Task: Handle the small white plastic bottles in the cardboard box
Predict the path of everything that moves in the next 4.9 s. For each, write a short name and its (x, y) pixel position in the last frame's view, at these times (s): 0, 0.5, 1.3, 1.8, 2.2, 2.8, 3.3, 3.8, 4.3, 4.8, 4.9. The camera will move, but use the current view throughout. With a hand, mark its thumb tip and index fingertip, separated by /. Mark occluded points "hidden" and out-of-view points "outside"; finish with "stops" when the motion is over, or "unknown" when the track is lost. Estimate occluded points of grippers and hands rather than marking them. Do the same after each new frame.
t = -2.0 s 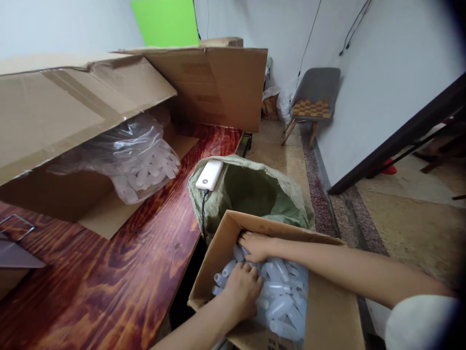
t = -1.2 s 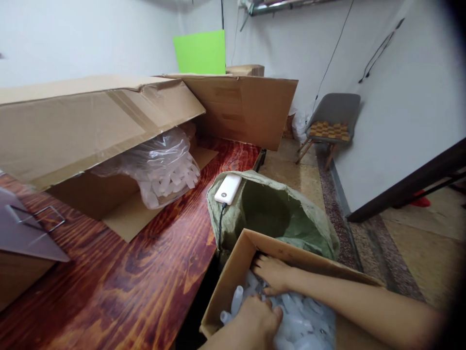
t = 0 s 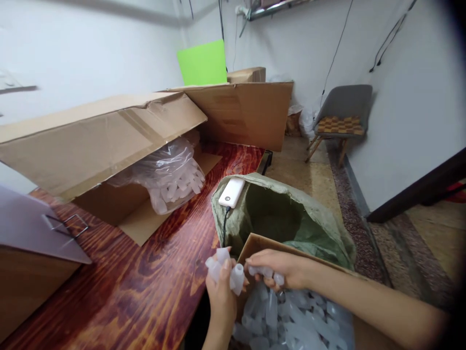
small white plastic bottle: (237, 279) (240, 273) (248, 272) (251, 271) (244, 273) (249, 275) (248, 277) (250, 278) (255, 222) hidden hidden
small white plastic bottle: (222, 258) (225, 258) (237, 252) (242, 246) (239, 246) (242, 248) (242, 249) (242, 250) (219, 247) (239, 257) (243, 258)
small white plastic bottle: (214, 268) (219, 273) (230, 261) (233, 254) (228, 253) (232, 255) (233, 254) (233, 258) (213, 257) hidden hidden
handful of small white bottle caps: (266, 273) (267, 278) hidden hidden hidden (270, 266) (268, 269) (265, 277) (278, 223) (275, 244) hidden
left hand: (225, 259)/(227, 252) (231, 260)/(226, 256) (242, 252)/(242, 252) (244, 247)/(245, 254) (240, 246)/(242, 260) (244, 248)/(246, 258) (243, 250)/(243, 263) (243, 253)/(242, 265) (222, 247)/(226, 250) (246, 253)/(244, 249) (249, 256)/(246, 248)
right hand: (246, 259)/(248, 274) (240, 251)/(241, 257) (250, 274)/(251, 272) (268, 302)/(251, 264) (269, 301)/(249, 265) (255, 280)/(259, 272) (255, 273)/(261, 277) (251, 279)/(252, 278) (263, 223)/(264, 212) (257, 241)/(244, 232) (258, 250)/(243, 240)

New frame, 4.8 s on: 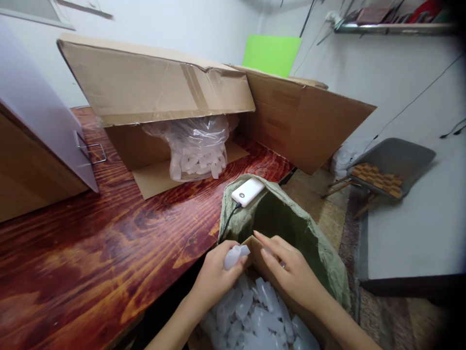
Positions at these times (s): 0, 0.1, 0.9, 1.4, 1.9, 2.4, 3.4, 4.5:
small white plastic bottle: (236, 256) (239, 259) (248, 273) (246, 270) (244, 272) (243, 277) (274, 224) hidden
handful of small white bottle caps: (282, 263) hidden hidden hidden hidden hidden hidden (270, 275)
left hand: (245, 256)/(243, 250) (246, 260)/(245, 251) (245, 279)/(248, 267) (245, 275)/(248, 264) (242, 278)/(247, 265) (240, 279)/(248, 262) (236, 255)/(236, 245) (239, 256)/(231, 249)
right hand: (264, 251)/(252, 234) (262, 260)/(249, 242) (250, 292)/(249, 273) (254, 276)/(251, 271) (254, 265)/(261, 276) (245, 262)/(256, 297) (281, 234)/(284, 222) (253, 247)/(249, 256)

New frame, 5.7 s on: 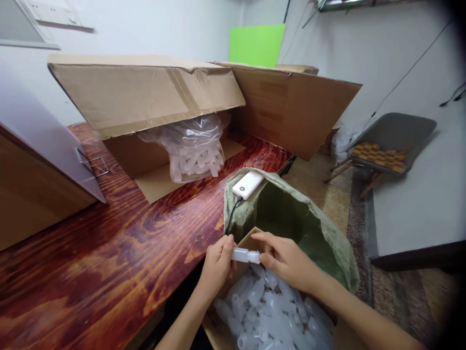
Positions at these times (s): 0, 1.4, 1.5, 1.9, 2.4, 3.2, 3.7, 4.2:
small white plastic bottle: (244, 256) (241, 259) (242, 262) (256, 260) hidden hidden hidden hidden
handful of small white bottle caps: hidden hidden (270, 285) hidden hidden (263, 241) (255, 239) hidden
left hand: (233, 237)/(237, 255) (228, 239)/(233, 262) (228, 244)/(232, 265) (240, 274)/(244, 256) (251, 333)/(244, 314) (240, 244)/(231, 238) (229, 234)/(236, 246) (227, 228)/(231, 251)
right hand: (256, 256)/(251, 244) (248, 249)/(256, 285) (248, 250)/(257, 282) (261, 245)/(274, 276) (279, 224)/(282, 229) (266, 247)/(259, 240) (259, 241)/(253, 234) (255, 260)/(243, 252)

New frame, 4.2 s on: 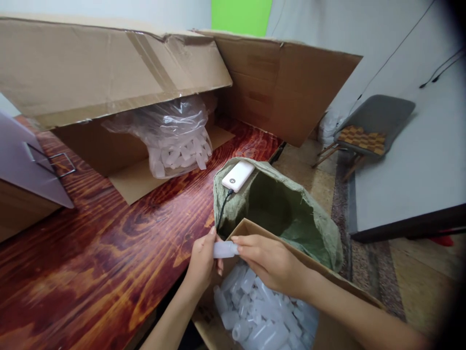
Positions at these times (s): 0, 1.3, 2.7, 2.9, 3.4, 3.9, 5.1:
small white plastic bottle: (225, 250) (235, 264) hidden hidden hidden hidden hidden
small white plastic bottle: hidden hidden hidden hidden (244, 256) (223, 237) (211, 243)
left hand: (217, 227)/(223, 250) (221, 237)/(230, 263) (274, 298)/(272, 277) (266, 305)/(277, 273) (257, 263)/(249, 247) (229, 235)/(228, 234) (213, 239)/(222, 241)
right hand: (248, 261)/(235, 255) (239, 262)/(253, 276) (245, 248)/(249, 242) (246, 245)/(249, 241) (259, 238)/(254, 241) (229, 288)/(227, 266) (238, 302)/(236, 286)

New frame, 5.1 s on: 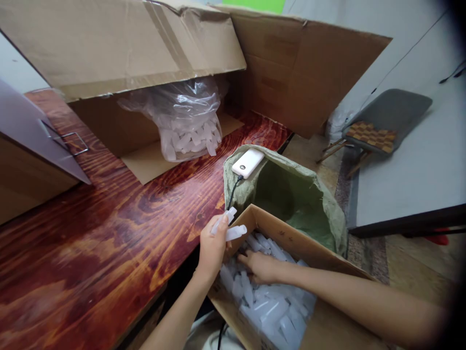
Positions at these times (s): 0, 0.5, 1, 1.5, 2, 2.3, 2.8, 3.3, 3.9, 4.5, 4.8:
small white plastic bottle: (224, 221) (223, 219) (225, 221) (237, 228) (235, 230) (234, 233) (236, 238) (237, 240) hidden hidden hidden
small white plastic bottle: (235, 232) (236, 231) (234, 237) (245, 246) (240, 248) (238, 252) (239, 258) (242, 260) (228, 232) (239, 238) (236, 244)
handful of small white bottle caps: hidden (248, 267) (263, 231) (263, 224) hidden hidden hidden hidden (282, 204) hidden hidden
left hand: (227, 216)/(233, 220) (224, 214)/(233, 218) (223, 214)/(231, 227) (238, 219)/(238, 233) (233, 218)/(234, 235) (231, 220)/(231, 237) (232, 223)/(230, 240) (237, 226)/(233, 244) (216, 210)/(228, 223) (226, 216)/(230, 234) (229, 217)/(234, 244)
right hand: (243, 278)/(241, 265) (246, 273)/(242, 271) (251, 216)/(254, 223) (253, 225)/(251, 220) (252, 234)/(252, 235) (264, 252)/(250, 226) (258, 249)/(247, 227) (249, 236)/(256, 250) (277, 204)/(271, 197) (247, 246)/(244, 239) (251, 251)/(245, 253)

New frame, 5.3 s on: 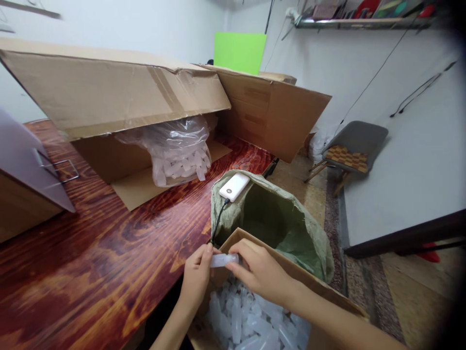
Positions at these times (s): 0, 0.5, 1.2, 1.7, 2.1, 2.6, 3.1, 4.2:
small white plastic bottle: (223, 261) (220, 269) (222, 272) (228, 269) (241, 272) (244, 271) (260, 219) hidden
left hand: (213, 245)/(219, 261) (212, 244)/(217, 268) (210, 244)/(216, 271) (217, 241)/(223, 269) (230, 239)/(233, 269) (234, 245)/(234, 274) (231, 260)/(235, 264) (247, 296)/(245, 291)
right hand: (229, 264)/(230, 262) (227, 266)/(231, 271) (230, 296)/(227, 267) (244, 299)/(235, 264) (261, 295)/(247, 257) (249, 281)/(250, 277) (267, 231)/(271, 224) (255, 236)/(248, 231)

